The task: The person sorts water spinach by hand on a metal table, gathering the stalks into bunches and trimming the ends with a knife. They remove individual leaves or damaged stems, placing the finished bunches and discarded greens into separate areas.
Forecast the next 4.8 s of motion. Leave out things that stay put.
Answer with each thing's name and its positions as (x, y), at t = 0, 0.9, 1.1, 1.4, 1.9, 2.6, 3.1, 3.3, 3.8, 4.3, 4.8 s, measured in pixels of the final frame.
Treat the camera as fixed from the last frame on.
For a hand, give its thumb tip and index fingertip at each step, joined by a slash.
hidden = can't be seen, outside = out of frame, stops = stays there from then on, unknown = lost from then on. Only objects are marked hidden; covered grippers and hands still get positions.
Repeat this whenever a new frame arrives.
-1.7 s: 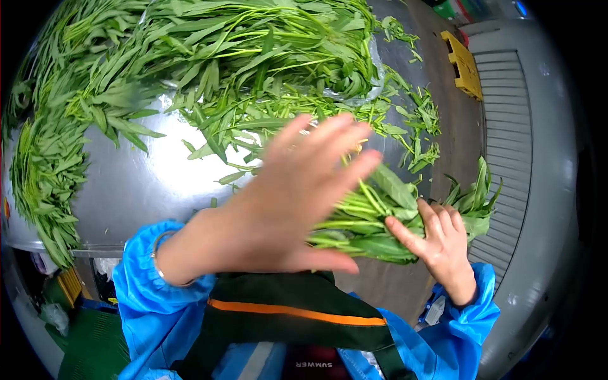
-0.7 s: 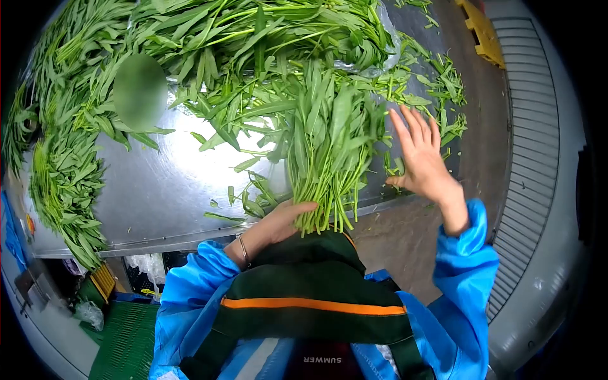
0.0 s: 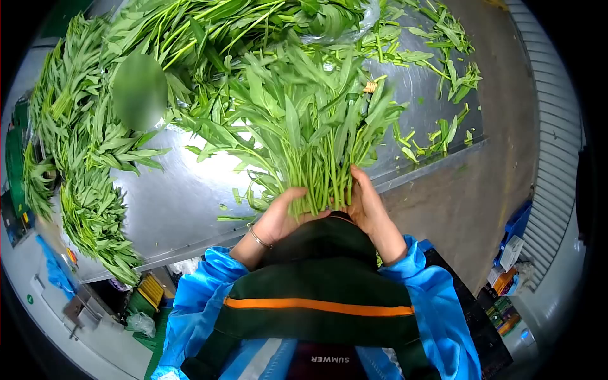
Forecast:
bunch of water spinach: (318, 138) (310, 126) (307, 119) (305, 9) (358, 129) (343, 135) (349, 130) (346, 125) (302, 173) (444, 117) (189, 100)
single long green leaf: hidden hidden hidden hidden hidden hidden (325, 157) (348, 207) hidden hidden hidden
left hand: (305, 189)/(322, 183) (326, 202)/(324, 182) (315, 209)/(315, 183) (245, 77)/(248, 20) (335, 215)/(337, 169) (321, 175)/(311, 161) (313, 194)/(309, 187) (324, 246)/(321, 238) (246, 128)/(284, 109) (260, 212)/(250, 191) (240, 302)/(240, 303)
right hand: (346, 172)/(336, 169) (329, 171)/(330, 160) (429, 154)/(421, 150) (336, 206)/(334, 194) (336, 167)/(320, 151) (338, 189)/(322, 172) (337, 177)/(324, 171) (335, 176)/(327, 167) (383, 175)/(342, 144) (506, 161)/(496, 114) (225, 137)/(193, 118)

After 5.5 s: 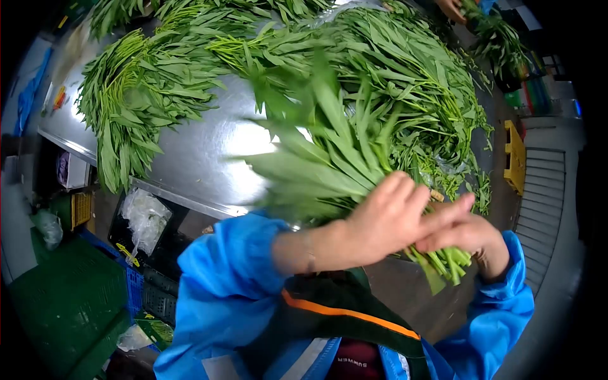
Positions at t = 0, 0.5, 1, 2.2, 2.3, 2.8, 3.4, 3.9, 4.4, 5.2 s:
bunch of water spinach: (347, 171) (253, 120) (284, 101) stops
bunch of water spinach: hidden hidden hidden (475, 118) (475, 118) (463, 114) (507, 112) (477, 90) (444, 60) (479, 103)
curved knife with wooden handle: (435, 195) (435, 195) (435, 195) (407, 240) (431, 235) (441, 218) (441, 221) (432, 221) stops
left hand: (423, 219)/(465, 190) (243, 72)/(231, 73) (281, 168)/(276, 140) (461, 174)/(473, 163) (446, 150)/(469, 115) (435, 123)/(452, 114) (502, 99)/(512, 87) (477, 64)/(479, 62) (439, 40)/(448, 41) (472, 107)/(478, 86)
right hand: (430, 249)/(412, 229) (370, 141)/(370, 122) (405, 220)/(404, 207) (417, 238)/(416, 231) (439, 235)/(441, 232) (436, 228)/(441, 224) (435, 232)/(440, 229) stops

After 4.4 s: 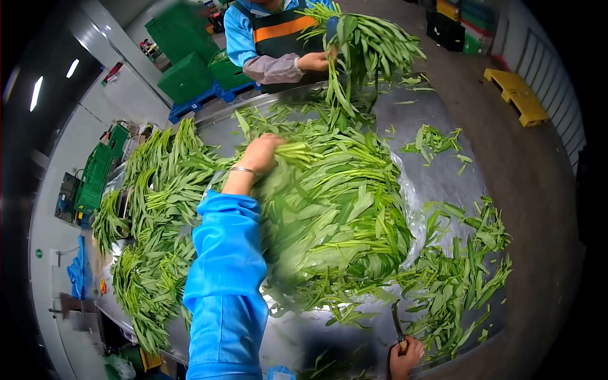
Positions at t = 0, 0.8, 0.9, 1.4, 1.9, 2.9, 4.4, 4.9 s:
bunch of water spinach: (280, 180) (346, 191) (351, 192) (354, 202) (358, 211) (351, 161) (285, 273) (197, 347)
curved knife with wooden handle: (399, 332) (402, 331) (403, 331) (458, 311) (404, 335) (403, 334) (400, 341) (426, 337)
left hand: (271, 154)/(283, 141) (357, 192)/(356, 149) (356, 191)/(357, 147) (346, 188)/(352, 164) (346, 207)/(371, 168) (352, 167)/(349, 131) (295, 274)/(308, 269) (165, 323)/(176, 306)
right hand: (400, 346)/(407, 339) (401, 345)/(409, 338) (402, 345)/(409, 338) (452, 322)/(460, 315) (401, 345)/(408, 336) (402, 343)/(408, 335) (402, 344)/(408, 337) (420, 340)/(417, 335)

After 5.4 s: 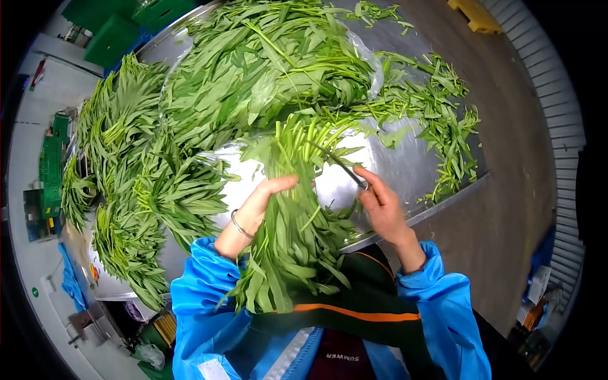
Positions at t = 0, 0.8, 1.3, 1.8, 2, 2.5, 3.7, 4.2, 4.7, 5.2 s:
bunch of water spinach: (290, 218) (303, 216) (281, 199) (284, 154) (277, 134) (306, 193) (379, 170) (378, 173) (391, 179) (390, 186)
curved knife with wooden handle: (350, 173) (359, 177) (377, 178) (379, 173) (383, 179) hidden hidden hidden hidden hidden
left hand: (290, 179)/(307, 180) (330, 199)/(336, 178) (303, 179)/(298, 160) (305, 179)/(317, 156) (298, 158)/(295, 134) (258, 124)/(286, 107) (289, 160)/(285, 154) (292, 169)/(291, 163) (283, 178)/(287, 143) (323, 175)/(327, 145)
right hand: (359, 192)/(357, 171) (360, 189)/(362, 184) (369, 195)/(373, 190) (367, 182)/(371, 175) (376, 187)/(384, 179) (361, 227)/(338, 130) (405, 199)/(395, 146) (408, 198)/(395, 149) (417, 228)/(406, 165) (433, 226)/(414, 167)

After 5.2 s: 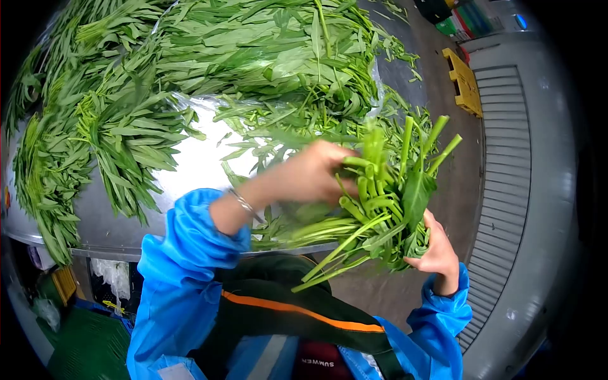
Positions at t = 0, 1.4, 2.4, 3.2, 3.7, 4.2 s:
bunch of water spinach: (380, 209) (395, 221) (392, 234) (404, 233) (431, 232) (429, 228)
left hand: (349, 180)/(359, 152) (310, 87)/(315, 80) (384, 175)/(400, 160) (361, 97)/(350, 76) (388, 160)/(387, 139) (397, 180)/(409, 159)
right hand: (406, 254)/(410, 202) (416, 260)/(403, 208) (409, 271)/(399, 217) (427, 255)/(407, 220) (437, 258)/(424, 250) (435, 251)/(430, 252)

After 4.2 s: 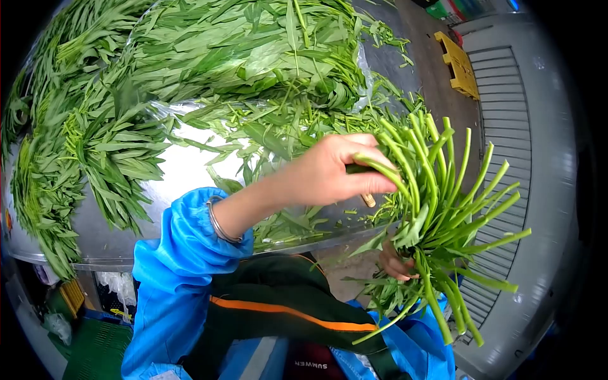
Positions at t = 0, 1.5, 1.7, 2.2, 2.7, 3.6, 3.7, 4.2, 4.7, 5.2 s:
bunch of water spinach: (423, 228) (408, 226) (409, 227) (411, 223) (390, 210) (384, 206) stops
left hand: (381, 181)/(395, 155) (355, 169)/(364, 132) (293, 90)/(291, 84) (316, 117)/(319, 112) (347, 136)/(351, 126) (295, 121)/(293, 96) (325, 161)/(328, 131) (323, 192)/(333, 180) (326, 201)/(335, 176) (334, 184)/(335, 160)
right hand: (430, 252)/(423, 257) (420, 261)/(412, 287) (422, 260)/(412, 285) (420, 255)/(396, 253) (397, 243)/(384, 219) (388, 248)/(389, 210) (385, 248)/(387, 209) (383, 249)/(388, 206) (390, 250)/(394, 203) (392, 250)/(396, 207)

